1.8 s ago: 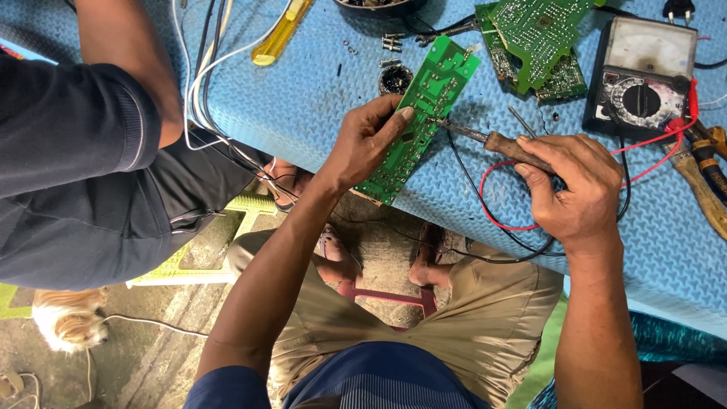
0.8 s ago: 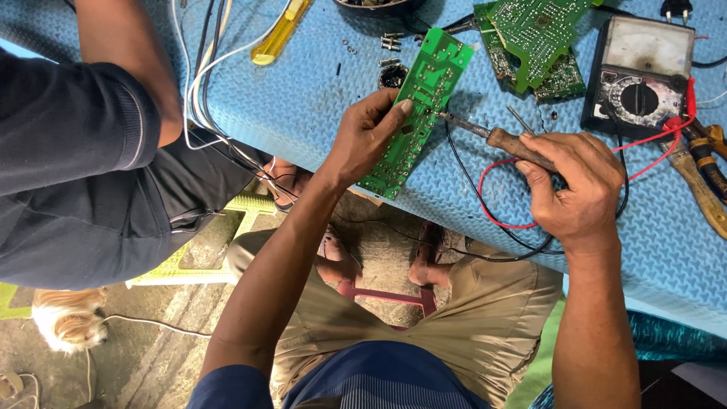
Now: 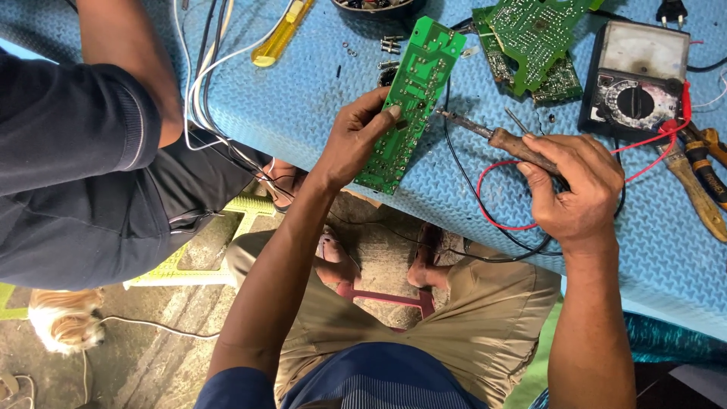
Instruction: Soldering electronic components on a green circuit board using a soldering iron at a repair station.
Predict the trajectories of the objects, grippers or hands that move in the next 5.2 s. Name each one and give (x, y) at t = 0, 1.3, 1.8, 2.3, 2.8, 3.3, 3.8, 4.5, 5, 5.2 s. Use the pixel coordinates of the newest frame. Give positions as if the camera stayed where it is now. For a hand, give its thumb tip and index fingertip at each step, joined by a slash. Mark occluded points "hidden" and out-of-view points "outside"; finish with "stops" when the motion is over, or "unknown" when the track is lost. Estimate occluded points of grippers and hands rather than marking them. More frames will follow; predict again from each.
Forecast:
left hand: (396, 110)/(412, 95) (400, 118)/(415, 118) (399, 117)/(417, 111) (400, 115)/(418, 108) (398, 113)/(418, 116) (399, 113)/(415, 118) (398, 114)/(420, 111) stops
right hand: (525, 155)/(528, 141) (519, 154)/(520, 139) (517, 155)/(519, 141) (514, 157)/(514, 144) (513, 157)/(512, 143) (513, 156)/(513, 143) (522, 152)/(522, 139) (521, 153)/(522, 138) (517, 156)/(518, 143) (516, 157)/(516, 143)

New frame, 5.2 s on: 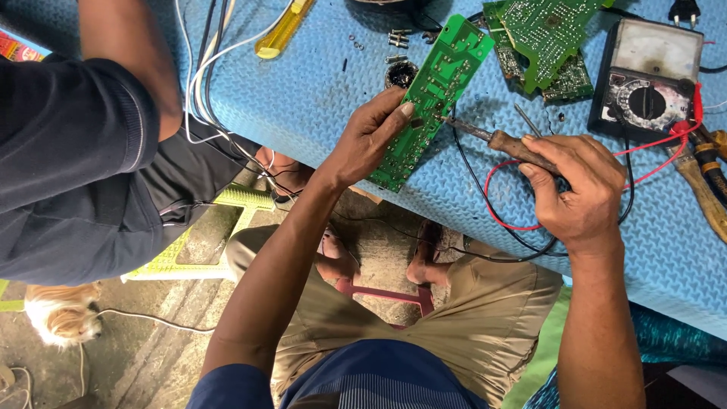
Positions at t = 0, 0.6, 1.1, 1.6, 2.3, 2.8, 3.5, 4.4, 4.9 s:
long green circuit board: (431, 102) (431, 102) (430, 102) (398, 85) (370, 85) (380, 89) (418, 94) stops
wooden-handled soldering iron: (503, 142) (502, 141) (506, 141) (515, 128) (460, 83) (484, 85) (502, 119) stops
left hand: (407, 111)/(430, 103) (408, 109)/(431, 101) (407, 111)/(430, 101) (377, 94)/(399, 80) (353, 90)/(373, 75) (361, 96)/(379, 95) (399, 95)/(412, 96) (401, 95)/(413, 103) (402, 95)/(408, 110)
right hand: (527, 155)/(527, 141) (526, 152)/(524, 139) (529, 154)/(530, 141) (538, 147)/(541, 132) (514, 106)/(455, 78) (533, 94)/(504, 82) (530, 129)/(526, 116) (522, 128)/(521, 117) (522, 127)/(521, 114)

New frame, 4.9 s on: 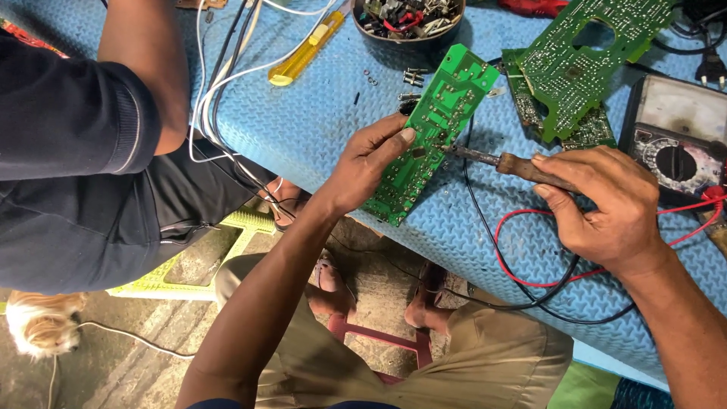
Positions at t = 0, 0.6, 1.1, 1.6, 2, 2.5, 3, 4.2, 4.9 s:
left hand: (412, 132)/(417, 148) (412, 133)/(422, 145) (410, 134)/(413, 150) (411, 135)/(425, 141) (411, 134)/(419, 148) (414, 138)/(431, 134) (415, 143)/(427, 145) (417, 143)/(427, 146) (419, 147)/(428, 137)

